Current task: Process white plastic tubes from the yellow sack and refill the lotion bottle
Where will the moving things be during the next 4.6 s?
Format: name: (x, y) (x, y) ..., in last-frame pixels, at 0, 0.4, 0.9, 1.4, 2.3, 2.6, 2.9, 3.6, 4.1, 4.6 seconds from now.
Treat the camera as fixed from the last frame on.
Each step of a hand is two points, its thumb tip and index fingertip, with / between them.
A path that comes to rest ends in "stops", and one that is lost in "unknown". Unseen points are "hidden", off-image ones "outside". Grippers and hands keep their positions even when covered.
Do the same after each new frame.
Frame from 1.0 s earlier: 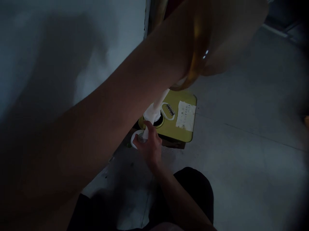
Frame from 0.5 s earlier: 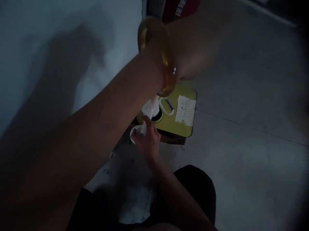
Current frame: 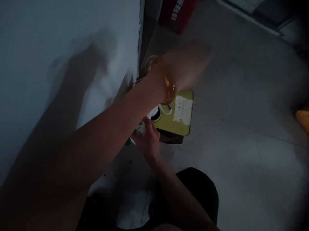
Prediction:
white hand pump with teal handle: hidden (153, 111) (154, 110) (156, 109) (170, 93) (164, 94) (168, 95) (177, 100) (164, 98) (179, 102)
white lotion bottle: (137, 135) (135, 135) (137, 140) (136, 143) (135, 143) (133, 144) (137, 146) (134, 144) (134, 142) (131, 139)
right hand: (136, 129)/(140, 117) (134, 129)/(138, 118) (134, 129)/(139, 117) (134, 127)/(139, 118) (132, 130)/(137, 124) (131, 132)/(135, 122) (132, 132)/(135, 120) (130, 132)/(133, 125) (128, 130)/(132, 122) (129, 132)/(132, 123)

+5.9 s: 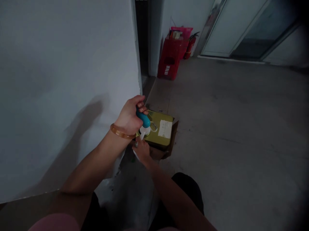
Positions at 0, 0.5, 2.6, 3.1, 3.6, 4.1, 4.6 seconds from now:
white hand pump with teal handle: (144, 120) (139, 110) hidden (131, 109) (127, 116) (131, 121) (133, 121)
left hand: (145, 98)/(137, 101) (138, 85)/(132, 89) unknown
right hand: (135, 145)/(136, 140) (134, 145)/(136, 140) (136, 142)/(139, 134) stops

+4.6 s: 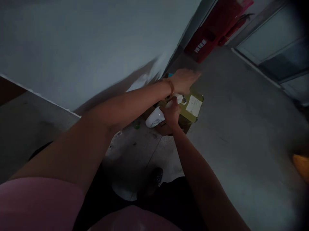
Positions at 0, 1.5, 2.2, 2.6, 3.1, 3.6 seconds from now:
white hand pump with teal handle: (172, 76) hidden (241, 57) (283, 47) outside outside
white lotion bottle: (155, 117) (156, 116) (156, 111) (159, 111) (159, 115) (160, 115)
right hand: (162, 105)/(168, 98) (158, 102)/(160, 99) (156, 101)/(158, 98) (159, 105)/(161, 101) (159, 107)/(160, 102) (160, 108)/(162, 104)

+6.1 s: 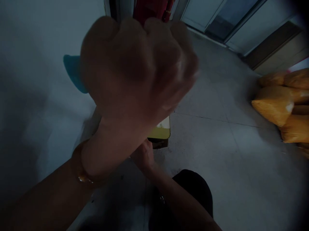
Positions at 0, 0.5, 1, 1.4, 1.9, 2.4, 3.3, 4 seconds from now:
white hand pump with teal handle: hidden (87, 83) (105, 97) (111, 97) (127, 96) (118, 101) (140, 111) hidden
right hand: (129, 143)/(129, 139) (128, 144)/(129, 137) (128, 144)/(129, 137) (128, 142)/(130, 137) (128, 140)/(133, 131) (129, 139)/(133, 131) (130, 141)/(134, 134) (130, 144)/(130, 137)

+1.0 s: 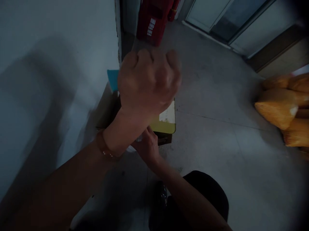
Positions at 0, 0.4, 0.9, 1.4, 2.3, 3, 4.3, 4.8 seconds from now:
white hand pump with teal handle: (114, 80) (119, 83) (135, 85) (126, 88) (148, 100) hidden (167, 95) (181, 71)
left hand: (185, 53)/(170, 85) (179, 72)/(165, 78) (176, 78)/(165, 75) (173, 99)/(177, 66) (120, 147)/(119, 137) unknown
right hand: (133, 136)/(134, 130) (133, 134)/(135, 129) (133, 132)/(138, 124) (133, 132)/(137, 124) (135, 133)/(139, 126) (135, 137)/(135, 129) unknown

